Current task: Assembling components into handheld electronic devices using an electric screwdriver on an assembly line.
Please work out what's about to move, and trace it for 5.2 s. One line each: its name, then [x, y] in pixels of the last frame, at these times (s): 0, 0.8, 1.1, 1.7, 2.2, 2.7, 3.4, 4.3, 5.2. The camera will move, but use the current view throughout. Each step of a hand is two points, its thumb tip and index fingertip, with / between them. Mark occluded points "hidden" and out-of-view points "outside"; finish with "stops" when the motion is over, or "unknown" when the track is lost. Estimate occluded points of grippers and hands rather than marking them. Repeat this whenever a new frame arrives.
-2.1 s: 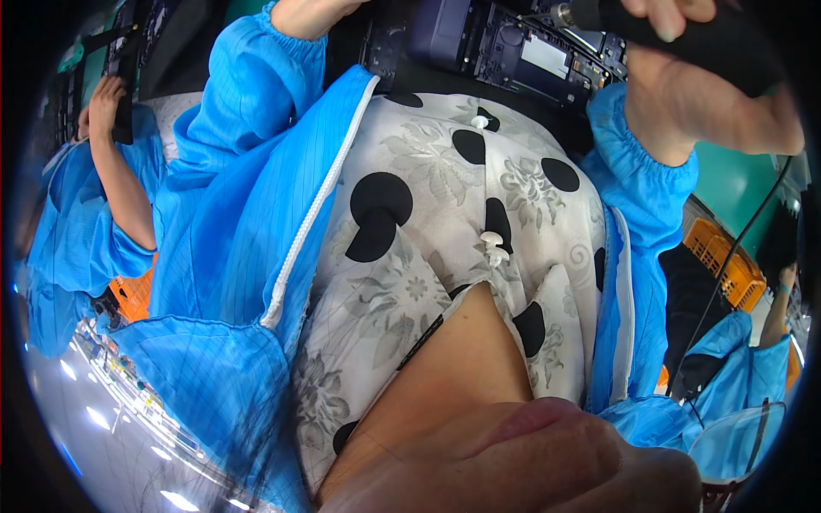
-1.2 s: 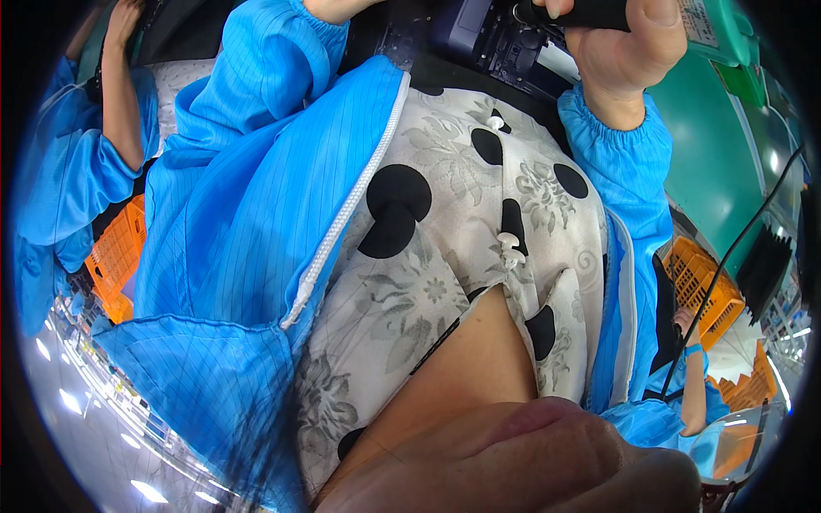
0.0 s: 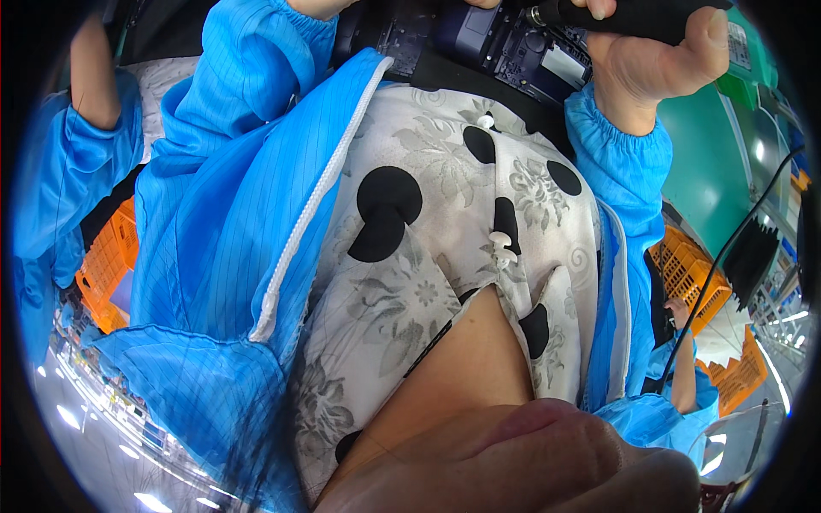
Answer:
black electric screwdriver: [638, 15] [606, 13] [604, 13] [627, 16] [625, 16] [628, 17] [643, 9] outside [707, 24]
left hand: outside [494, 6]/outside [498, 2]/outside [493, 3]/outside [494, 3]/outside [493, 3]/outside [512, 4]/outside outside outside
right hand: [745, 48]/outside [699, 29]/outside [711, 6]/outside [720, 38]/outside [717, 37]/outside [719, 39]/outside [722, 45]/outside unknown

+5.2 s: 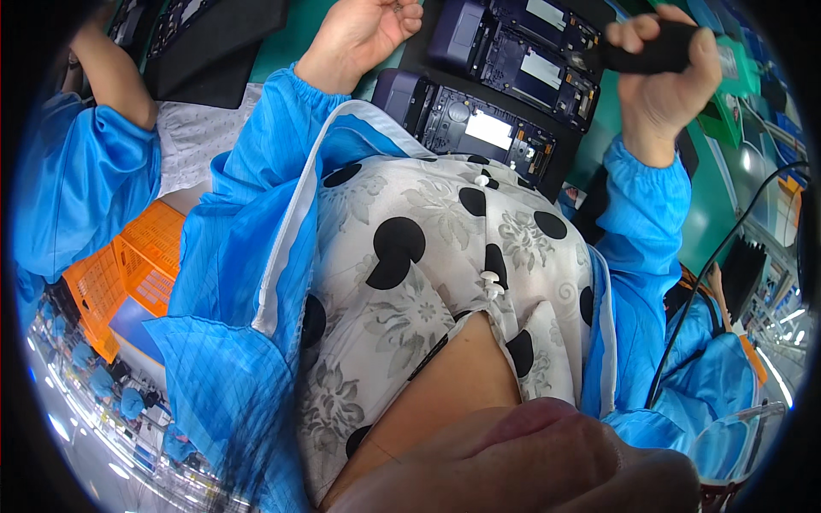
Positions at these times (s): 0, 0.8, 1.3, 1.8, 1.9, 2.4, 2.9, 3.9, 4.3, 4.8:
black electric screwdriver: [652, 47] outside outside outside outside outside outside outside outside outside

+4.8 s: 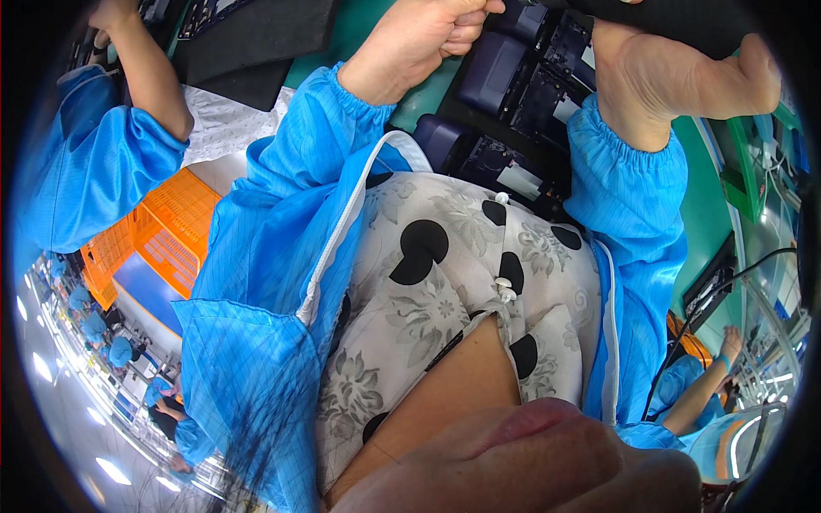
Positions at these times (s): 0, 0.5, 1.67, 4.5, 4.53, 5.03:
black electric screwdriver: [673, 21] [689, 30] hidden [633, 64] [623, 61] [594, 55]
left hand: outside/[496, 11] outside outside outside/[462, 0] outside/[462, 0] outside/[455, 5]

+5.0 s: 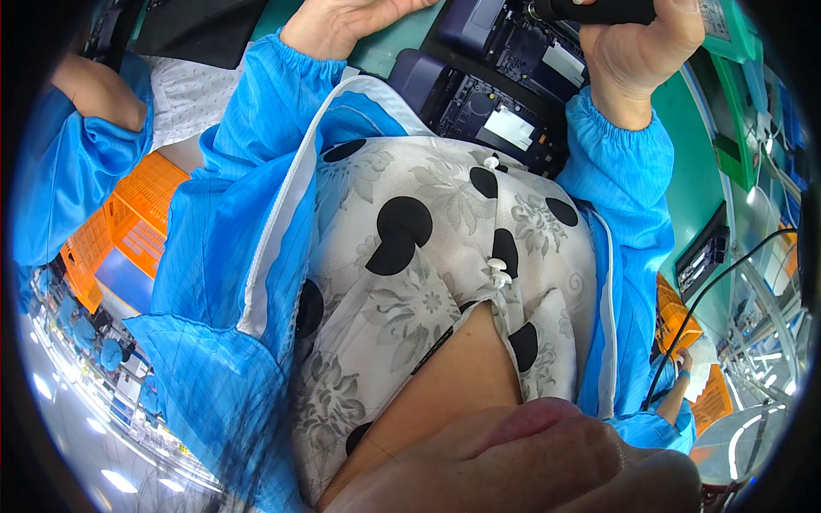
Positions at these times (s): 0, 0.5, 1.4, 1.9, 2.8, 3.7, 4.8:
black electric screwdriver: [612, 9] [582, 8] hidden hidden [622, 65] [544, 46] [621, 74]
left hand: outside outside outside outside/[471, 1] [440, 22]/[393, 49] [455, 27]/[413, 55] [464, 37]/[423, 60]

